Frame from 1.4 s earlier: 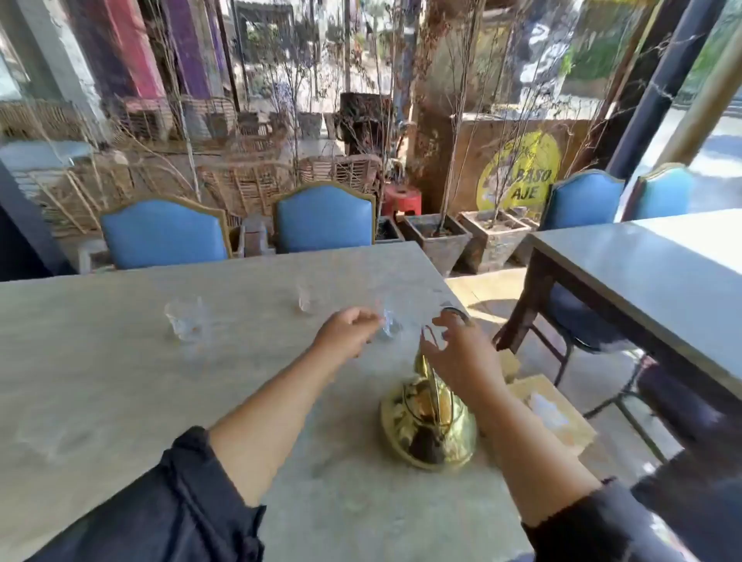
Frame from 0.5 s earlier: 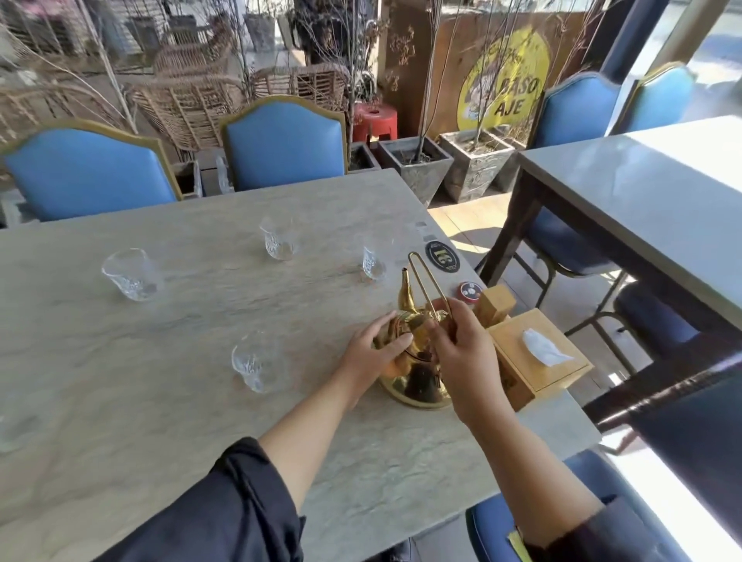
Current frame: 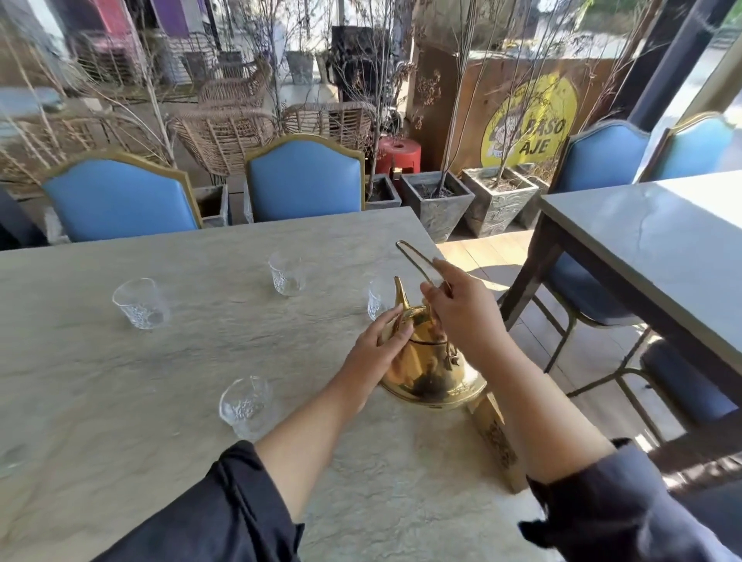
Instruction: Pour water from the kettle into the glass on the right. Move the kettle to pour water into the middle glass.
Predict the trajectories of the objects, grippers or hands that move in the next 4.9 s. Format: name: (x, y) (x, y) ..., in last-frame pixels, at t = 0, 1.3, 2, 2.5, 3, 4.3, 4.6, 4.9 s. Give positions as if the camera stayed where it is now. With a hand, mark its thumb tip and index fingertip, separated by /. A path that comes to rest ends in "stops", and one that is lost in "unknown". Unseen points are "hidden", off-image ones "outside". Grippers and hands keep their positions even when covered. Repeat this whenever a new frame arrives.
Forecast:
golden kettle: (429, 359) (426, 343) (427, 344) (432, 342) (425, 347) (284, 298) (291, 295) (292, 293)
left hand: (415, 322)/(408, 304) (407, 314)/(409, 305) (406, 313)/(409, 307) (408, 313)/(410, 306) (406, 316)/(408, 310) (282, 277)/(283, 266) stops
right hand: (423, 279)/(433, 251) (409, 257)/(395, 250) (408, 257)/(394, 250) (406, 254)/(395, 248) (409, 259)/(399, 251) (276, 224)/(268, 212) stops

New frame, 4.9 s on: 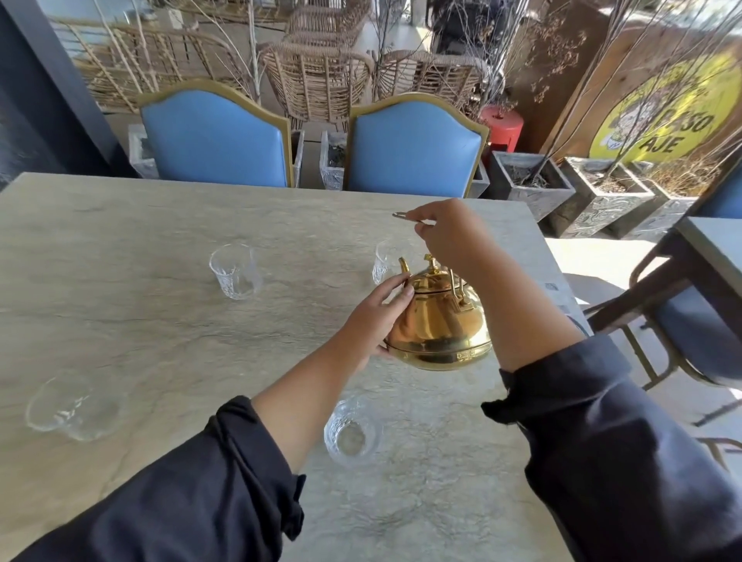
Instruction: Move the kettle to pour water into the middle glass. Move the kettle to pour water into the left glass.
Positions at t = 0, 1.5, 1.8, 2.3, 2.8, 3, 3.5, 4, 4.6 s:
golden kettle: (436, 320) (441, 322) (444, 321) (445, 329) (429, 328) (389, 318) (281, 320) (280, 315) (280, 314)
left hand: (414, 283)/(413, 273) (436, 306)/(417, 275) (443, 308)/(421, 274) (442, 318)/(422, 280) (418, 323)/(402, 270) (376, 313)/(359, 260) (275, 313)/(247, 273) (259, 306)/(242, 276) (257, 305)/(240, 277)
right hand: (422, 219)/(407, 209) (424, 218)/(408, 210) (428, 218)/(411, 210) (432, 232)/(416, 219) (424, 227)/(409, 208) (373, 209)/(357, 192) (234, 220)/(217, 210) (221, 218)/(206, 220) (218, 219)/(202, 219)

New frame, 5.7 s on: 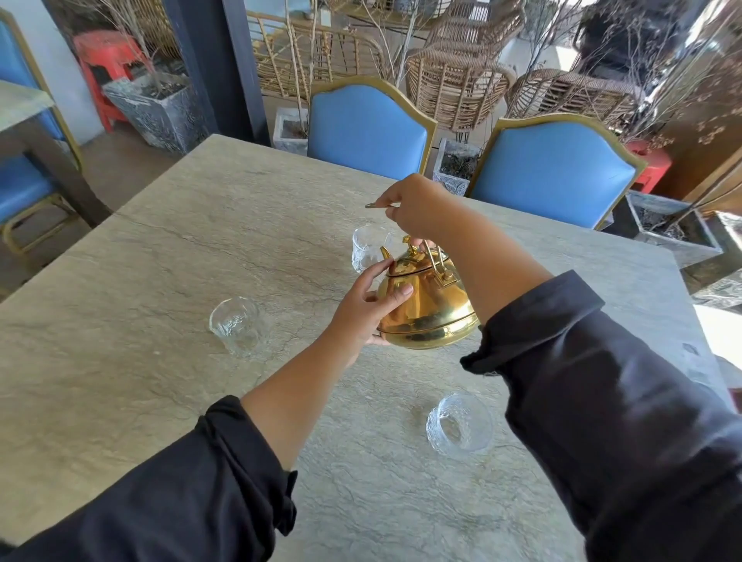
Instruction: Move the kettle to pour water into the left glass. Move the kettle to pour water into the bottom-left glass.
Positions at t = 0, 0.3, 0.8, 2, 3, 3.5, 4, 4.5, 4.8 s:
golden kettle: (424, 299) (427, 297) (427, 298) (364, 353) (292, 395) stops
left hand: (411, 286)/(395, 258) (414, 285)/(397, 256) (412, 285)/(398, 257) (357, 347)/(330, 303) (286, 388)/(249, 349) (282, 381)/(247, 353) (280, 385)/(241, 358) stops
right hand: (397, 204)/(376, 202) (403, 199)/(380, 200) (403, 199)/(381, 198) (344, 276)/(320, 255) (233, 293)/(205, 290) (234, 292)/(207, 292) (228, 294)/(200, 296) stops

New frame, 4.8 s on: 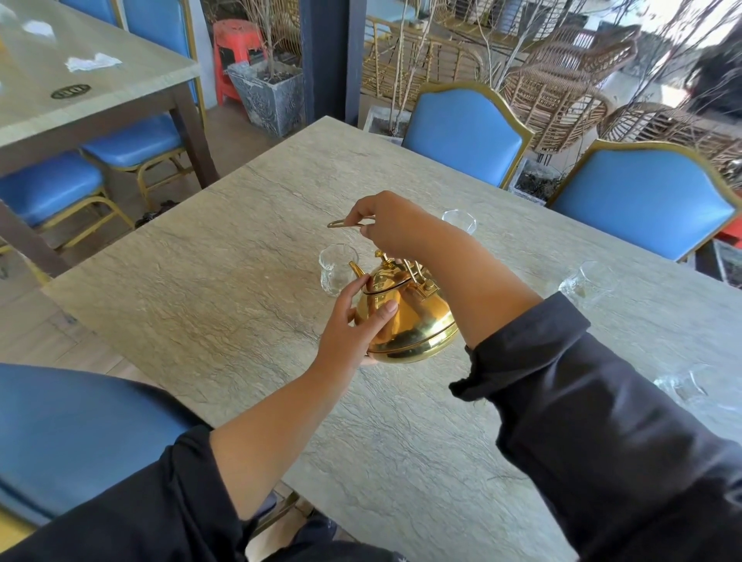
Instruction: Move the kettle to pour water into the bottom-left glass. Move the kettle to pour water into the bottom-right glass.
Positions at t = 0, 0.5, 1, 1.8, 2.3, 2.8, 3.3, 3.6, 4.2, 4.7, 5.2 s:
golden kettle: (401, 313) (396, 314) (389, 354) outside outside outside outside outside outside outside outside
left hand: (399, 299)/(377, 269) (394, 302)/(373, 271) (385, 350)/(371, 303) outside/(508, 493) outside/(606, 500) (640, 555)/(614, 485) (632, 541)/(602, 474) (634, 539)/(602, 472) (637, 542)/(602, 471) (635, 543)/(603, 474) (633, 552)/(604, 481)
right hand: (365, 222)/(346, 223) (365, 223)/(345, 224) (390, 278)/(372, 263) (574, 504)/(543, 467) (680, 488)/(645, 448) (641, 425)/(602, 400) (626, 416)/(598, 393) (628, 410)/(596, 389) (628, 408)/(592, 390) (627, 410)/(587, 388) (624, 421)/(593, 397)

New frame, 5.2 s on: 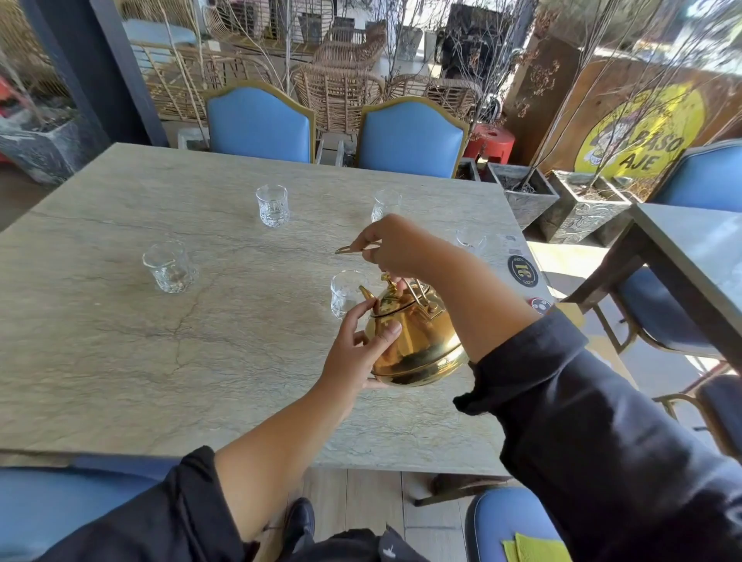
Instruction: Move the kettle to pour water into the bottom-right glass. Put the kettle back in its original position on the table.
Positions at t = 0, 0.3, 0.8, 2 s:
golden kettle: (412, 336) (420, 350) (469, 352) (493, 341)
left hand: (400, 325)/(382, 300) (420, 347)/(398, 308) (463, 360)/(430, 304) (476, 346)/(461, 314)
right hand: (368, 252)/(353, 250) (403, 276)/(391, 263) (481, 295)/(484, 304) (503, 289)/(509, 301)

